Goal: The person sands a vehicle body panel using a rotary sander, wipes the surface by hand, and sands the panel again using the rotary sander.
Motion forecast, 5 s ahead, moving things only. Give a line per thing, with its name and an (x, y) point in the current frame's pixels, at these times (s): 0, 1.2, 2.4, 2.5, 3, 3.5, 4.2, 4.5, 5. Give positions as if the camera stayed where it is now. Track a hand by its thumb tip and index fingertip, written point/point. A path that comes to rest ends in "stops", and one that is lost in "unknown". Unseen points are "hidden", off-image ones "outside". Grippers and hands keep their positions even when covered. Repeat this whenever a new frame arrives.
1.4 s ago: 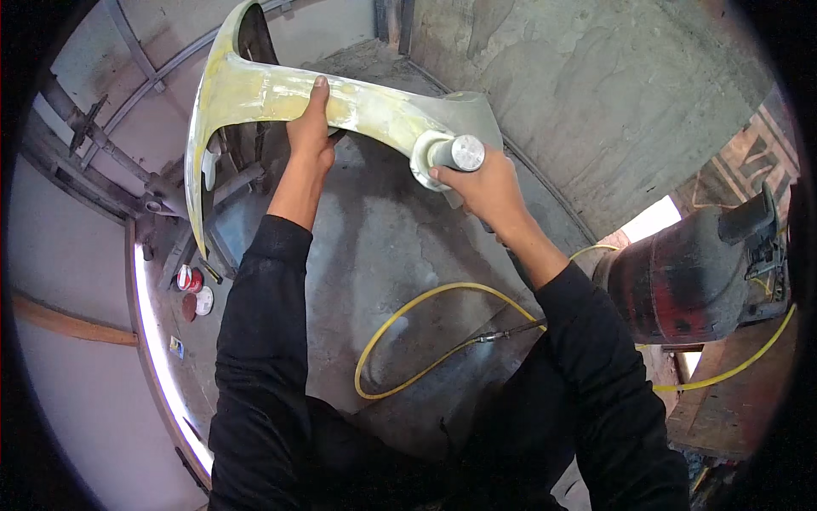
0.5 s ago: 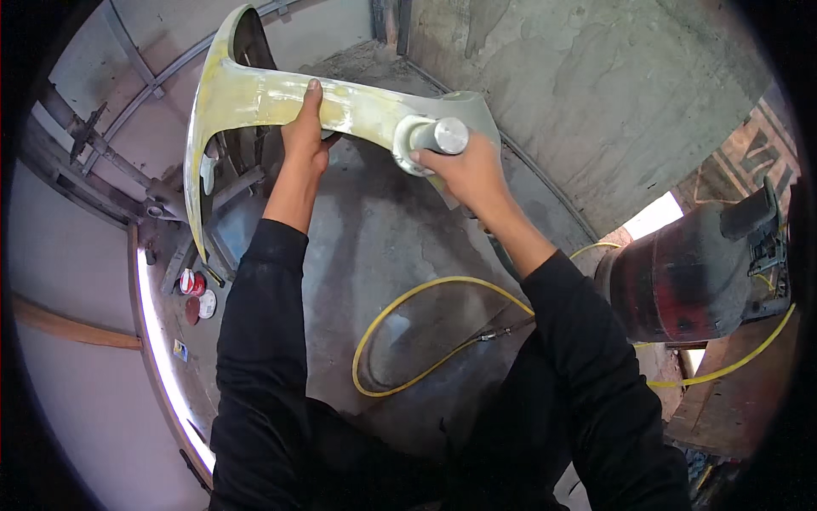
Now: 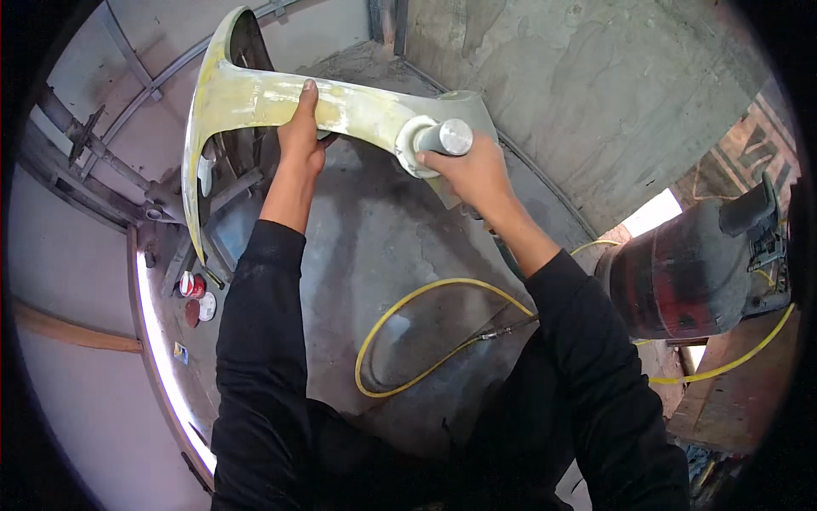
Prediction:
pneumatic rotary sander: (438, 142) (430, 130) (434, 139) (418, 147) (450, 136) (444, 123) (451, 134) (429, 124) (445, 132)
right hand: (421, 158)/(437, 142) (410, 152)/(424, 133) (417, 156)/(433, 142) (404, 166)/(422, 149) (429, 154)/(443, 145) (425, 138)/(441, 128) (432, 150)/(448, 137) (414, 142)/(432, 127) (424, 152)/(440, 138)

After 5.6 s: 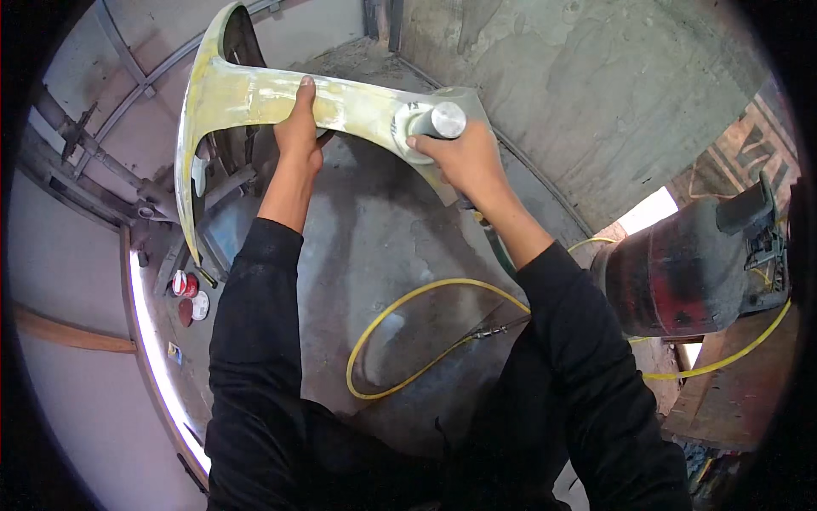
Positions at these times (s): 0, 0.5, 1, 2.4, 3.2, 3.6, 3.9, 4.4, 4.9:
pneumatic rotary sander: (433, 125) (446, 134) (439, 135) (464, 123) (447, 125) (458, 125) (465, 126) (455, 127) (439, 130)
left hand: (307, 79)/(306, 84) (307, 80)/(304, 85) (302, 79)/(301, 86) (308, 86)/(301, 93) (394, 138)/(398, 154) (406, 139)/(401, 147) (387, 130)/(388, 142) (395, 132)/(393, 141) (340, 105)/(348, 130)
right hand: (412, 146)/(430, 134) (427, 153)/(443, 142) (421, 154)/(436, 141) (449, 132)/(457, 137) (432, 133)/(438, 137) (438, 134)/(443, 137) (445, 133)/(453, 137) (437, 135)/(444, 138) (420, 144)/(432, 148)

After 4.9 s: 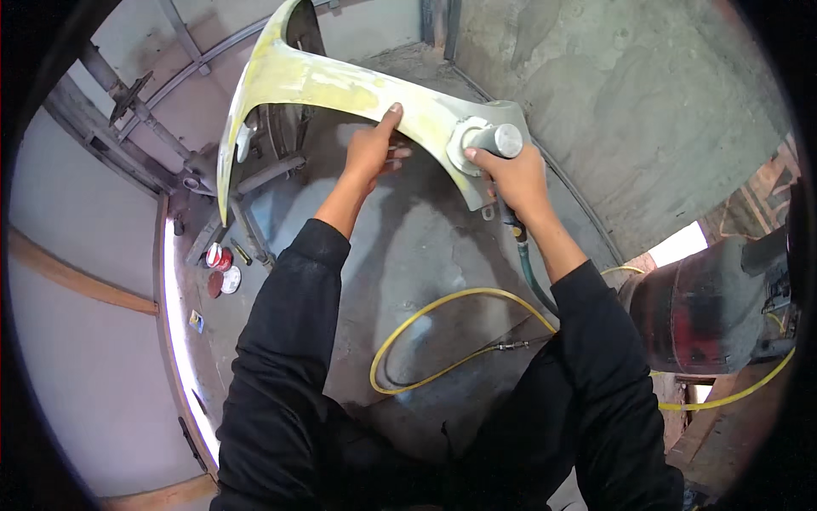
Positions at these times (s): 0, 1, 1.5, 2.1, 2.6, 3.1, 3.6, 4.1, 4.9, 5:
yellow and gray vehicle body panel: (355, 89) (340, 91) (325, 108) (318, 116) (316, 112) stops
pneumatic rotary sander: (490, 142) (450, 134) (381, 120) (353, 118) (356, 126) (344, 149) (346, 135) (345, 138) (350, 146) (355, 153)
left hand: (399, 106)/(403, 131) (341, 103)/(339, 98) (323, 129)/(342, 123) (292, 133)/(340, 128) (273, 131)/(346, 123) (271, 137)/(349, 128) (276, 140)/(352, 131) (274, 139)/(350, 133) (272, 139)/(345, 131) (270, 139)/(344, 131)
right hand: (472, 153)/(482, 158) (431, 148)/(447, 139) (363, 142)/(383, 120) (337, 141)/(360, 110) (342, 150)/(364, 118) (334, 166)/(351, 131) (332, 159)/(351, 127) (331, 162)/(351, 125) (338, 166)/(358, 131) (342, 173)/(362, 139)

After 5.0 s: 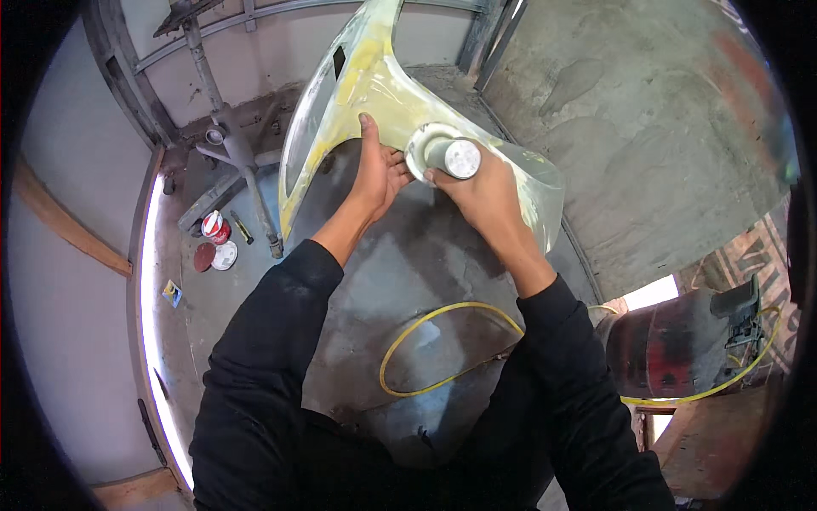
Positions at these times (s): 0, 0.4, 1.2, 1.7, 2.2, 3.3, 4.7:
pneumatic rotary sander: (447, 156) (445, 154) (436, 146) (434, 157) (432, 160) (429, 137) (433, 162)
right hand: (432, 171)/(452, 145) (429, 168)/(448, 142) (422, 164)/(442, 135) (421, 169)/(440, 143) (420, 174)/(440, 143) (417, 157)/(435, 129) (424, 179)/(442, 147)

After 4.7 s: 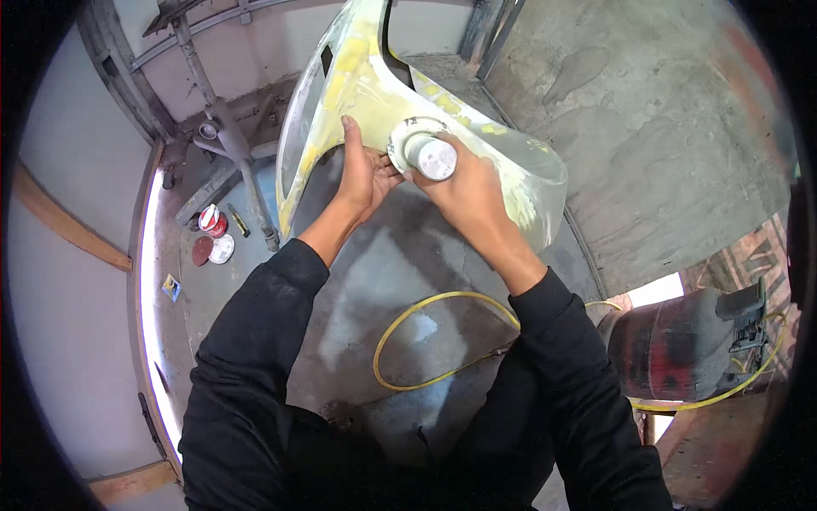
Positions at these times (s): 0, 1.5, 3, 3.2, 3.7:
yellow and gray vehicle body panel: (389, 106) (391, 106) (404, 106) (402, 105) (409, 108)
pneumatic rotary sander: (425, 153) (429, 133) (510, 171) (503, 170) (528, 161)
left hand: (341, 114)/(402, 127) (358, 114)/(411, 133) (423, 109)/(403, 116) (389, 97)/(385, 114) (419, 118)/(408, 117)
right hand: (415, 171)/(435, 137) (418, 149)/(436, 124) (496, 187)/(509, 170) (488, 187)/(502, 168) (513, 173)/(523, 169)

